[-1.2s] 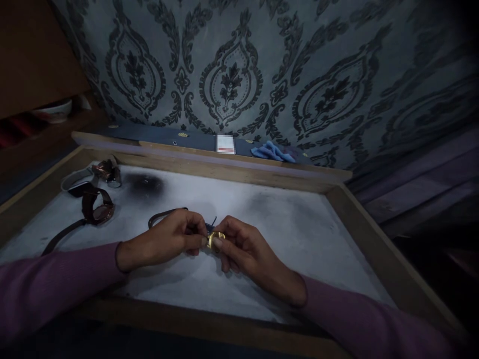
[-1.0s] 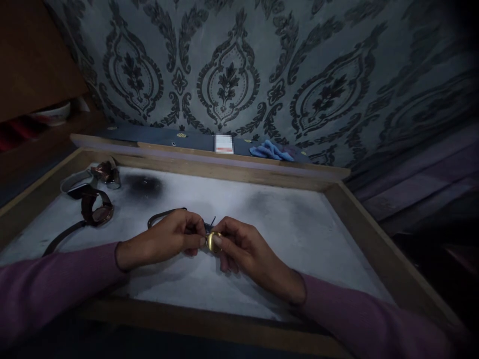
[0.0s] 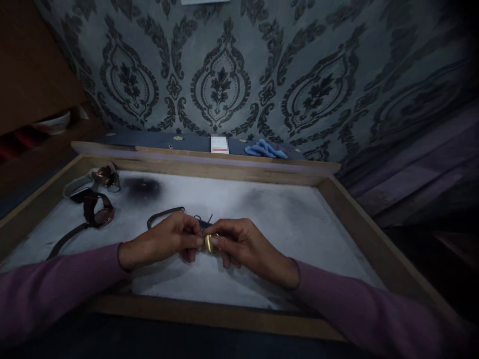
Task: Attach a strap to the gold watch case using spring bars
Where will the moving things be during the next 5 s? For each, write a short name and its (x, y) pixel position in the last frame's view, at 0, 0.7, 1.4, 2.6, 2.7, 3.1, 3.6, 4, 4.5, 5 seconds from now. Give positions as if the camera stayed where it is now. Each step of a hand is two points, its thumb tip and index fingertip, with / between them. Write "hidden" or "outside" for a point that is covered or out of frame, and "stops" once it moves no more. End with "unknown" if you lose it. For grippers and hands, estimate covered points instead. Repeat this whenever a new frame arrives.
thin metal spring bar tool: hidden hidden hidden (252, 255) (252, 250) (249, 246) (236, 246) (222, 233) (222, 238) (225, 239)
right hand: (206, 238)/(203, 243) (204, 241)/(217, 241) (210, 245)/(204, 244) (258, 255)/(260, 256) (255, 255)/(257, 258) (262, 252)/(259, 258) (238, 239)/(224, 239) (216, 247)/(210, 231) (214, 249)/(208, 241) (211, 248)/(209, 242)

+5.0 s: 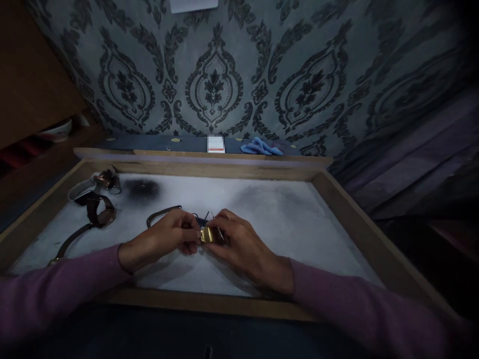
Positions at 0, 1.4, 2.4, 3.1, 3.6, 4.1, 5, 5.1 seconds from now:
thin metal spring bar tool: (220, 233) (221, 236) (219, 226) (212, 234) (211, 240) (215, 229) (218, 224) (217, 222)
left hand: (206, 236)/(200, 236) (211, 237)/(205, 239) (207, 232)/(202, 234) (204, 234)/(200, 239) (205, 233)/(201, 238) (208, 235)/(202, 239) (214, 236)/(206, 245) (213, 235)/(206, 246)
right hand: (207, 242)/(205, 237) (207, 244)/(199, 236) (205, 242)/(199, 220) (217, 236)/(214, 241) (218, 239)/(213, 247) (218, 229)/(215, 236) (208, 228)/(218, 228) (209, 228)/(217, 227)

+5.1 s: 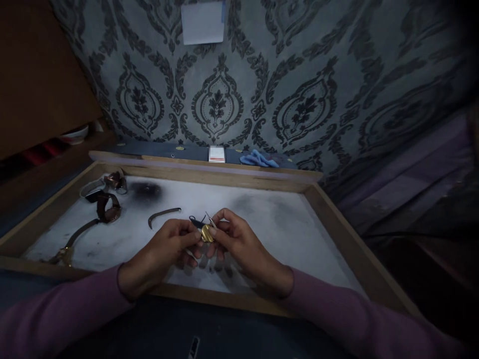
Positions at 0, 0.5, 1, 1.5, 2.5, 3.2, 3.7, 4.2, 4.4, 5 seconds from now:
gold watch case: (207, 234) (209, 241) (210, 242) (209, 241) (209, 239) (210, 238) (211, 235) (212, 233) (213, 232) (217, 230)
thin metal spring bar tool: (211, 221) (205, 239) (205, 240) (209, 244) (209, 242) (207, 239) (204, 235) (202, 233) (201, 234) (189, 233)
left hand: (207, 233)/(200, 243) (204, 236)/(201, 244) (207, 239)/(204, 247) (209, 241)/(204, 250) (209, 239)/(207, 249) (209, 239)/(205, 248) (209, 237)/(205, 246) (209, 235)/(208, 242) (207, 237)/(208, 240) (190, 222)/(182, 233)
right hand: (204, 226)/(212, 227) (199, 247)/(190, 236) (201, 250)/(191, 237) (203, 250)/(195, 243) (206, 251)/(196, 242) (204, 243)/(197, 241) (201, 241)/(196, 235) (203, 240)/(198, 232) (204, 240)/(198, 231) (209, 236)/(199, 224)

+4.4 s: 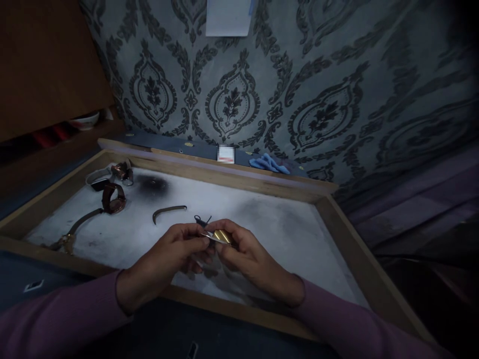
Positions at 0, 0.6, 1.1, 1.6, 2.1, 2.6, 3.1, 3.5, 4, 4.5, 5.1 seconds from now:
gold watch case: (222, 236) (227, 234) (225, 240) (222, 244) (220, 247) (220, 245) (220, 242) (221, 244) (222, 249) (222, 255) (222, 254)
thin metal spring bar tool: (209, 236) (196, 234) (190, 261) (187, 271) (188, 274) (187, 274) (186, 273) (185, 273) (185, 278) stops
left hand: (215, 241)/(215, 244) (199, 223)/(189, 233) (214, 234)/(212, 244) (226, 245)/(211, 256) (223, 252)/(208, 260) (224, 252)/(207, 257) (220, 247)/(207, 252) (224, 251)/(208, 255) (226, 254)/(214, 266) (230, 259)/(220, 275) (230, 257)/(220, 274)
right hand: (212, 244)/(205, 233) (217, 240)/(207, 226) (217, 251)/(201, 233) (215, 257)/(197, 226) (212, 261)/(195, 234) (215, 249)/(215, 245) (212, 251)/(208, 240) (212, 253)/(207, 232) (215, 261)/(202, 235) (216, 272)/(199, 246) (219, 267)/(200, 244)

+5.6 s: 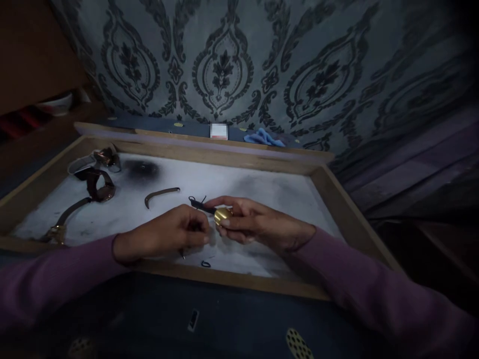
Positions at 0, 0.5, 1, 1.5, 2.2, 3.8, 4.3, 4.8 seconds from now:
gold watch case: (222, 215) (228, 204) (225, 199) (226, 194) (228, 194) (237, 199) (238, 199) (241, 197)
thin metal spring bar tool: (183, 254) (184, 249) (185, 245) (186, 240) stops
left hand: (213, 242)/(207, 247) (211, 251)/(208, 262) (211, 249)/(213, 257) (212, 224)/(211, 231) (214, 233)/(225, 236) unknown
right hand: (217, 224)/(206, 208) (223, 206)/(224, 206) (224, 200)/(215, 195) (227, 194)/(220, 188) (227, 195)/(220, 190) (237, 198)/(227, 195) (237, 199)/(227, 195) (239, 196)/(230, 192)

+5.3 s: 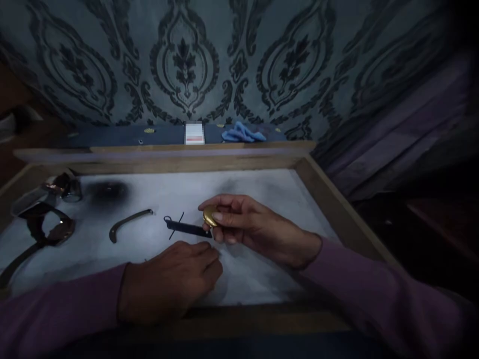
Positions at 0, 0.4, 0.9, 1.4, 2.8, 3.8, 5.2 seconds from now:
gold watch case: (212, 215) (206, 211) (202, 220) (197, 226) (198, 222) stops
left hand: (204, 281)/(208, 287) (191, 251)/(202, 254) (184, 217)/(177, 225) (189, 211)/(184, 228) (189, 209)/(187, 228) (191, 206)/(189, 224) (193, 206)/(191, 223)
right hand: (209, 215)/(201, 209) (207, 208)/(206, 207) (199, 225)/(201, 213) (191, 233)/(193, 223) (191, 229)/(197, 223) stops

